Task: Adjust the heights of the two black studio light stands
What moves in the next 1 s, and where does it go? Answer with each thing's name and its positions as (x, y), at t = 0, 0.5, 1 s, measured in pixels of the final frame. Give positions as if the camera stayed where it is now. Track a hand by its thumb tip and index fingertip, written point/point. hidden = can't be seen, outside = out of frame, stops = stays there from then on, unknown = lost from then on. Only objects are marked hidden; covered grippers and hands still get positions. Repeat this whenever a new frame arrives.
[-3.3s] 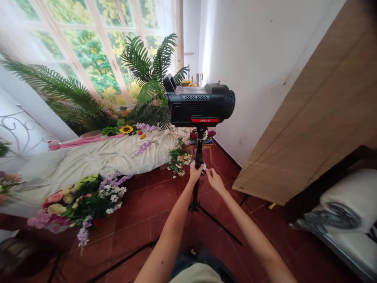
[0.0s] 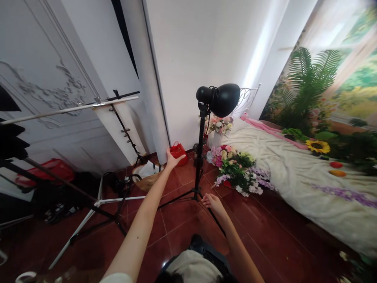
left hand: (184, 156)/(170, 147) (202, 142)/(197, 136) (202, 143)/(201, 142)
right hand: (205, 194)/(205, 199) (206, 179)/(206, 183) (205, 157)/(204, 160)

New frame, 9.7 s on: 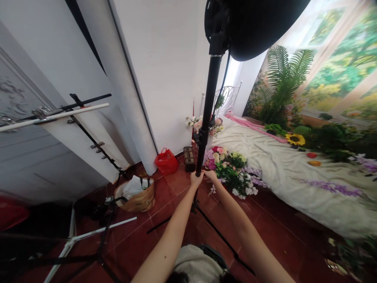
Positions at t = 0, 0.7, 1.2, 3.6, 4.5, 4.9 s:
black light stand with round dome lamp: (203, 136) (203, 136) (202, 137) (196, 137) (212, 205) (212, 205)
left hand: (203, 173)/(203, 174) (203, 173)/(203, 173) (203, 173)/(203, 175) (205, 171)/(202, 172) (245, 263)/(243, 260) outside
right hand: (201, 170)/(203, 174) (206, 176)/(204, 173) (201, 170)/(201, 168) outside outside outside

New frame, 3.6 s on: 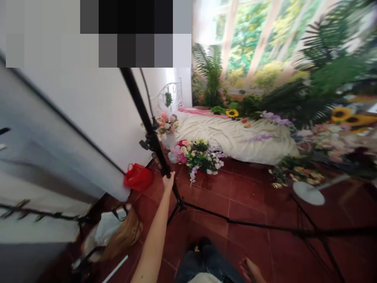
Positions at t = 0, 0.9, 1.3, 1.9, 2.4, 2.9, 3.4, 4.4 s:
black light stand with boxy ZHEYU studio light: (336, 232) (336, 232) (336, 232) (336, 232) (336, 232) outside outside outside
black light stand with round dome lamp: (154, 143) (193, 199) (193, 199) hidden hidden hidden hidden hidden
left hand: (174, 172)/(173, 174) (232, 228)/(230, 226) (345, 242)/(322, 223) outside outside outside outside outside
right hand: (242, 254)/(243, 259) outside outside outside outside outside outside outside

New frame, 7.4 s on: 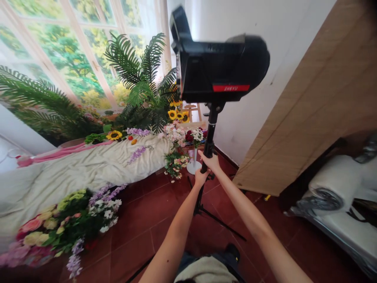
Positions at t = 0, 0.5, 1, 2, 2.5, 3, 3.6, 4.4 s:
black light stand with boxy ZHEYU studio light: (209, 143) (212, 131) stops
right hand: (199, 151)/(202, 157) (201, 134)/(205, 141) (206, 147)/(207, 142) (212, 180)/(213, 173) (212, 181)/(212, 174) (213, 179)/(213, 174) (214, 172)/(212, 180) (214, 175)/(215, 180)

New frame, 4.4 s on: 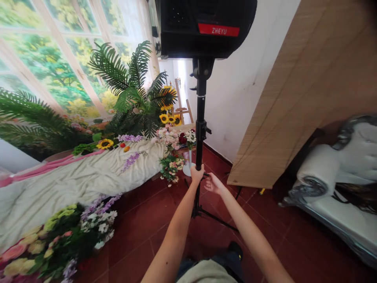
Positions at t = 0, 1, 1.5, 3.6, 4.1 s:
black light stand with boxy ZHEYU studio light: (201, 131) (201, 131) (201, 132) outside outside

